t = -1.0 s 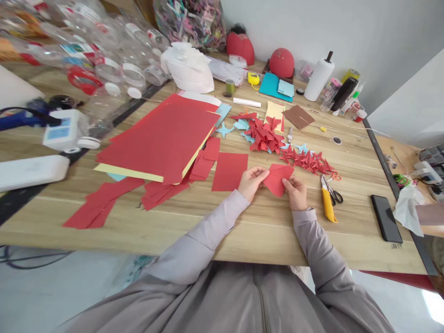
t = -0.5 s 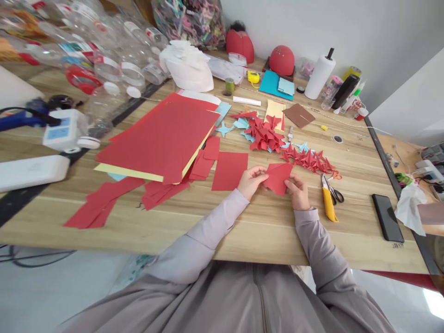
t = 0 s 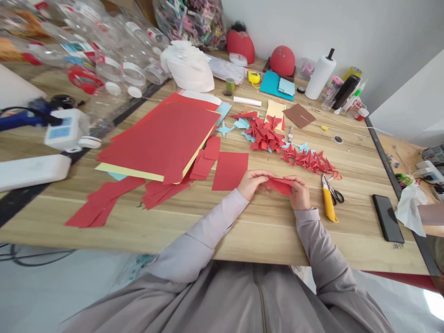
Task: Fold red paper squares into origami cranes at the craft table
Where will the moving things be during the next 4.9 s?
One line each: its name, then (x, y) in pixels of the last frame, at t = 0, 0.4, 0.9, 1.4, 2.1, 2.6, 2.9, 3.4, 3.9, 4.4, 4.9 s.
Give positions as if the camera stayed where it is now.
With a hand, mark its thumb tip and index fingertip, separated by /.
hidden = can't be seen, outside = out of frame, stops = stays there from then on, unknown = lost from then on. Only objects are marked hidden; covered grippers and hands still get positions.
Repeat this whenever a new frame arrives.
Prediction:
small creased red origami paper: (280, 185) (281, 179) (279, 177) (278, 178) (276, 175) (275, 173) (275, 176) (279, 193) (278, 193) (284, 188) (287, 182)
left hand: (270, 179)/(273, 178) (280, 185)/(279, 181) (275, 175)/(276, 179) (271, 174)/(271, 176) (272, 172)/(270, 175) (269, 171)/(268, 173) (270, 173)/(268, 177) (278, 189)/(274, 193) (279, 188)/(274, 192) (280, 192)/(278, 189) (280, 189)/(270, 184)
right hand: (288, 181)/(287, 179) (287, 182)/(286, 182) (279, 182)/(280, 185) (279, 183)/(278, 186) (278, 182)/(282, 188) (280, 182)/(281, 184) (285, 179)/(283, 184) (279, 184)/(280, 186) (278, 186)/(281, 187) (289, 178)/(291, 181) (281, 181)/(283, 184)

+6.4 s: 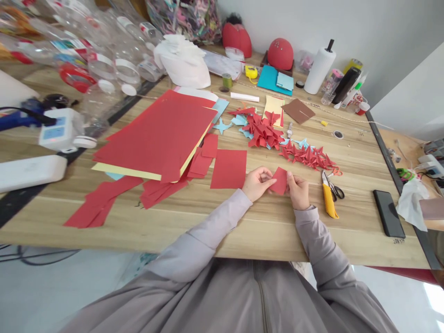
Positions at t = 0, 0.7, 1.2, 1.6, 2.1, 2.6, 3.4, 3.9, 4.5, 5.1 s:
small creased red origami paper: (279, 181) (277, 174) (279, 178) (272, 185) (272, 188) stops
right hand: (289, 171)/(287, 187) (281, 176)/(281, 183) (287, 174)/(286, 174) (280, 179)/(280, 179) (278, 180)/(277, 178) (281, 180)/(280, 177) (283, 181)/(280, 177) (283, 185)/(274, 182) (280, 181)/(277, 182) (282, 186)/(276, 181)

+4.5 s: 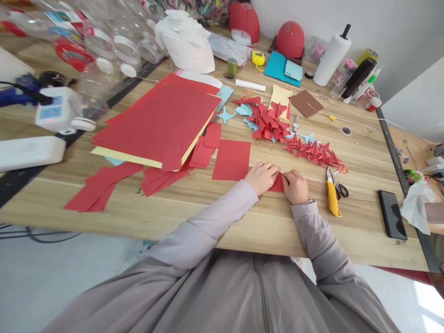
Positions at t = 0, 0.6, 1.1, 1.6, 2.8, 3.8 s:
left hand: (277, 174)/(275, 174) (277, 175)/(275, 174) (277, 174)/(276, 173) (277, 175)/(278, 173) (280, 189)/(281, 182) (278, 194)/(281, 179)
right hand: (283, 175)/(280, 176) (286, 181)/(279, 176) (287, 183)/(279, 178) (284, 183)/(279, 178) (288, 196)/(286, 185) (287, 186)/(281, 176)

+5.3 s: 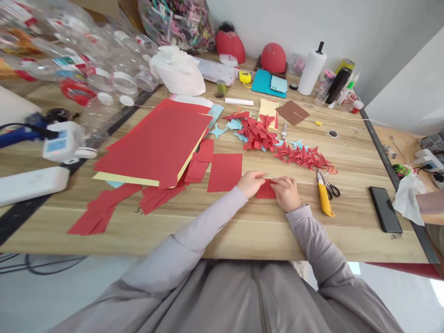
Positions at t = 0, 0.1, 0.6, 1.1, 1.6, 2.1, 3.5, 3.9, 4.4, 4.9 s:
left hand: (264, 180)/(268, 175) (267, 180)/(269, 176) (267, 182)/(268, 180) (268, 186)/(273, 185) (270, 186)/(273, 186) (271, 186)/(273, 187) (270, 188)/(272, 186) (269, 189)/(273, 186) (270, 193)/(274, 186) (266, 190)/(274, 186)

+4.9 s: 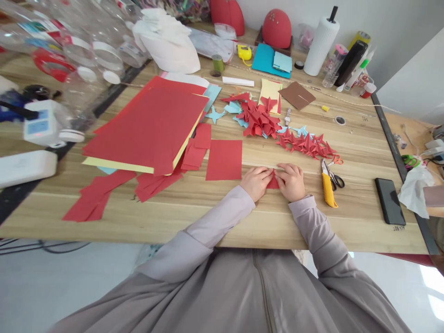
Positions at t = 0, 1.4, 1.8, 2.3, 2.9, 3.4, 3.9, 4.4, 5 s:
left hand: (268, 179)/(275, 176) (270, 179)/(275, 175) (270, 179)/(274, 177) (272, 180)/(273, 177) (271, 181)/(272, 178) (270, 182)/(273, 178) (267, 183)/(273, 177) (267, 186)/(272, 176) (260, 192)/(265, 181)

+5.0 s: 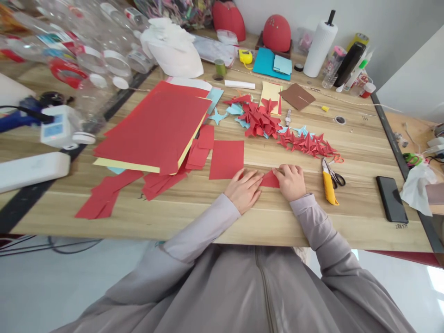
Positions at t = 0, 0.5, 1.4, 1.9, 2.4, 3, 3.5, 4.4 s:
small creased red origami paper: (271, 179) (274, 181) (275, 178) (272, 170) (274, 175) (274, 178) (274, 180) (275, 175)
left hand: (261, 190)/(266, 180) (271, 187)/(274, 176) (272, 174)/(274, 163) (271, 160)/(273, 163) (275, 164)/(277, 169) (275, 166)/(278, 169) (277, 167)/(277, 170) (279, 171)/(277, 167)
right hand: (278, 176)/(272, 170) (277, 176)/(272, 170) (276, 177)/(278, 169) (275, 170)/(273, 166) (277, 165)/(278, 177) (274, 171)/(276, 172) (273, 173)/(274, 174) (276, 167)/(277, 171)

